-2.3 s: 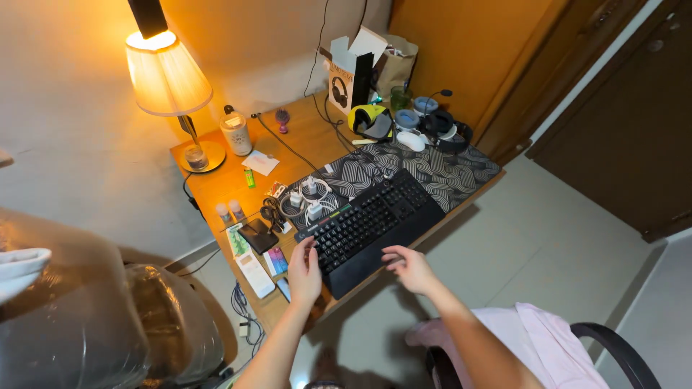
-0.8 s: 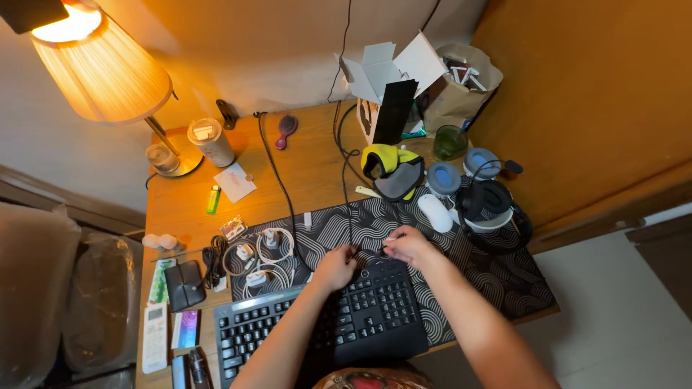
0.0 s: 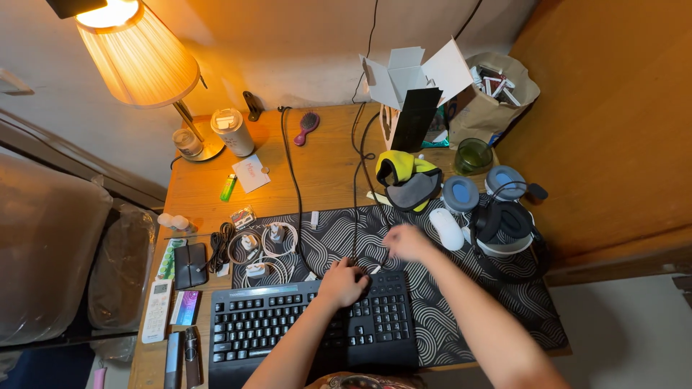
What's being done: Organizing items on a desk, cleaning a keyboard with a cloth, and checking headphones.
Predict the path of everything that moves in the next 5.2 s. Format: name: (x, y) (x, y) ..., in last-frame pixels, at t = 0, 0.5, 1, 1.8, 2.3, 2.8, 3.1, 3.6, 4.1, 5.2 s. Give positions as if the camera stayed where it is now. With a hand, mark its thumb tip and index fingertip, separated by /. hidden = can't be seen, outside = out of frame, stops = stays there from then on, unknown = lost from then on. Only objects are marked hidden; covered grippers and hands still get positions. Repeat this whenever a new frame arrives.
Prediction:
gray and yellow cloth: (409, 179) (406, 181) (371, 209) (253, 294) (229, 321) (264, 326) (264, 293) (274, 311) (296, 324) (305, 367)
left hand: (367, 280)/(361, 274) (340, 260)/(338, 255) (351, 201)/(351, 189) (208, 283)/(226, 276) (180, 349)/(206, 308) (170, 293)/(188, 284) (160, 303)/(160, 274) (174, 303)/(177, 290) (257, 317)/(267, 322) (212, 383)/(203, 347)
right hand: (385, 242)/(384, 244) (402, 187)/(407, 176) (393, 171)/(396, 149) (295, 293)/(301, 280) (275, 318)/(287, 277) (311, 310)/(314, 288) (308, 319)/(317, 284) (337, 350)/(339, 327) (261, 352)/(277, 324) outside/(272, 378)

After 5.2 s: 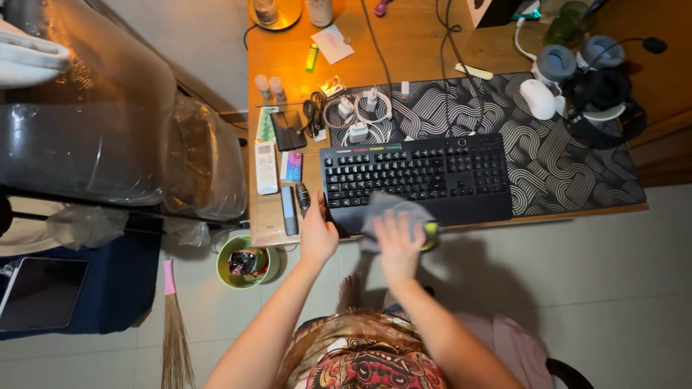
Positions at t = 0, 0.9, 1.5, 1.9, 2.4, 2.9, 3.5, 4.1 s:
gray and yellow cloth: (398, 221) (474, 166) (422, 157) (409, 211) (402, 202) (405, 171) (438, 163) (414, 174)
left hand: (324, 223)/(314, 192) (361, 198)/(342, 178) (339, 201)/(323, 182) (341, 203)/(322, 181) (347, 204)/(327, 183) (352, 201)/(331, 178) (349, 210)/(328, 187) (254, 196)/(278, 176)
right hand: (388, 241)/(378, 220) (447, 179)/(444, 142) (406, 175)/(396, 145) (424, 227)/(407, 219) (410, 230)/(380, 211) (399, 199)/(373, 169) (441, 179)/(447, 160) (410, 189)/(407, 173)

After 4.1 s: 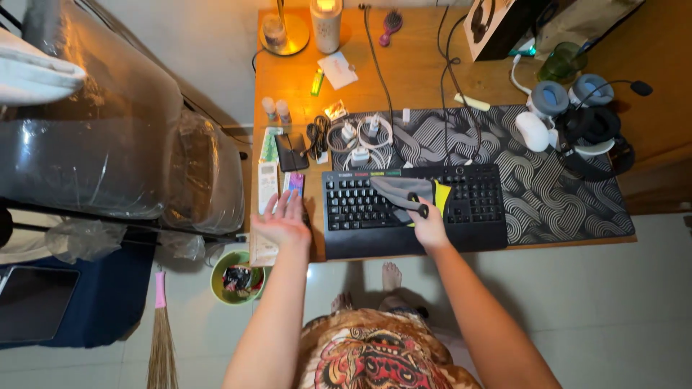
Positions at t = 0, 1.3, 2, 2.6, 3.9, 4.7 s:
gray and yellow cloth: (411, 198) (370, 182) (354, 221) (385, 227) (458, 180) (484, 186)
left hand: (252, 214)/(277, 194) (313, 226)/(317, 219) (300, 225)/(306, 215) (367, 205)/(364, 204) (426, 239)/(431, 177) (441, 224)/(425, 172)
right hand: (407, 212)/(404, 196) (353, 198)/(342, 180) (341, 260)/(327, 246) (394, 206)/(387, 203) (463, 199)/(448, 177) (498, 187)/(494, 172)

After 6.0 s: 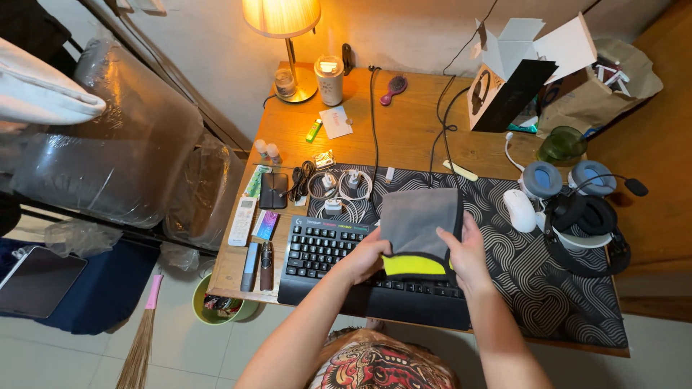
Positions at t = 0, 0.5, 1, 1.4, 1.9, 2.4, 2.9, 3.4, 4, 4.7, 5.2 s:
gray and yellow cloth: (419, 230) (482, 213) (407, 220) (386, 211) (374, 209) (369, 226) (308, 113) (316, 122) (287, 117) (289, 122) (289, 122)
cream-colored flat stick: (461, 170) (461, 170) (461, 170) (461, 170) (461, 170) (461, 170) (461, 170) (461, 170) (461, 170) (511, 94) outside
left hand: (390, 255)/(399, 224) (371, 226)/(377, 227) (394, 223)/(388, 201) (365, 222)/(363, 182) (347, 207)/(351, 200) (355, 215)/(364, 207) (299, 119)/(285, 108) (311, 131)/(308, 108) (309, 124)/(308, 112) (393, 102)/(398, 89) outside
right hand: (436, 232)/(444, 210) (496, 215)/(514, 203) (426, 218)/(434, 196) (403, 212)/(404, 199) (388, 207)/(384, 193) (393, 210)/(384, 203) (430, 217)/(424, 208) (449, 219)/(445, 210) (470, 190)/(469, 187) (521, 107)/(521, 109) outside

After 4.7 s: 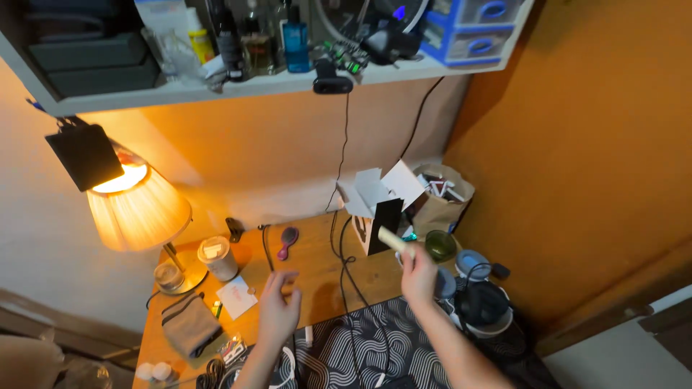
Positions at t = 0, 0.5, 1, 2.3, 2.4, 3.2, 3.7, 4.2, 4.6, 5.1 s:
cream-colored flat stick: (394, 240) (432, 80) (424, 64) hidden hidden hidden hidden hidden hidden hidden
black headset: (484, 306) (484, 306) hidden (500, 318) (497, 316) (511, 303) outside outside outside outside
white computer mouse: (445, 323) (445, 323) (445, 323) (445, 323) (445, 323) (445, 323) (445, 323) (445, 323) (436, 317) (474, 351)
left hand: (296, 289)/(296, 275) (317, 116)/(316, 103) (302, 125)/(305, 129) (309, 362)/(309, 353) (317, 366)/(320, 357) (348, 380)/(350, 372) outside/(445, 380) outside/(422, 365) outside/(425, 367) outside/(436, 377)
right hand: (406, 251)/(406, 250) (449, 88)/(449, 84) (433, 73)/(436, 66) (520, 308)/(522, 301) (522, 330)/(527, 325) (551, 333)/(547, 324) (499, 343)/(486, 338) (463, 359)/(448, 347) (438, 327)/(440, 309) (475, 363)/(469, 330)

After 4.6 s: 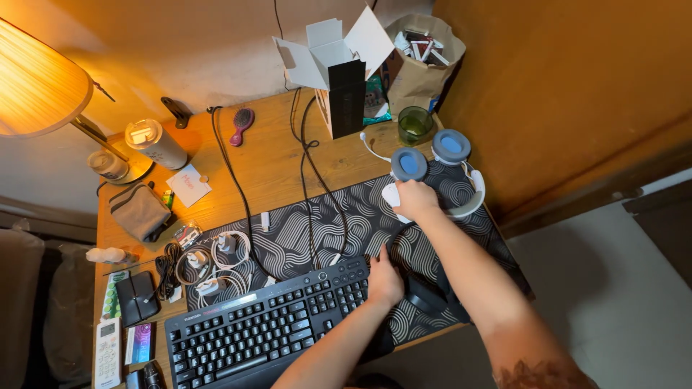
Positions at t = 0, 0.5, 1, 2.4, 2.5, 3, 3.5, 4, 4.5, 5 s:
black headset: (422, 276) (434, 280) (448, 285) (444, 294) stops
white computer mouse: (396, 201) (424, 231) (436, 271) stops
white headset with blue-gray ear pads: (436, 169) (436, 169) (436, 169) (423, 179) (414, 173) (324, 168) (275, 187) (280, 189) (241, 210) (142, 250)
left hand: (393, 274)/(380, 245) (399, 273)/(391, 253) (409, 277)/(395, 257) (406, 231)/(359, 159) (396, 211)/(343, 150) (308, 189)/(268, 146) (247, 223)/(213, 208) (253, 238)/(211, 221) (256, 281)/(135, 244) (126, 325)/outside
right hand: (396, 210)/(401, 193) (424, 242)/(425, 212) (433, 284)/(439, 257) (457, 176)/(458, 164) (448, 164)/(445, 150) (378, 162)/(379, 147) (316, 216)/(329, 176) (339, 205)/(308, 188) (305, 222)/(261, 208) (194, 256)/(148, 250)

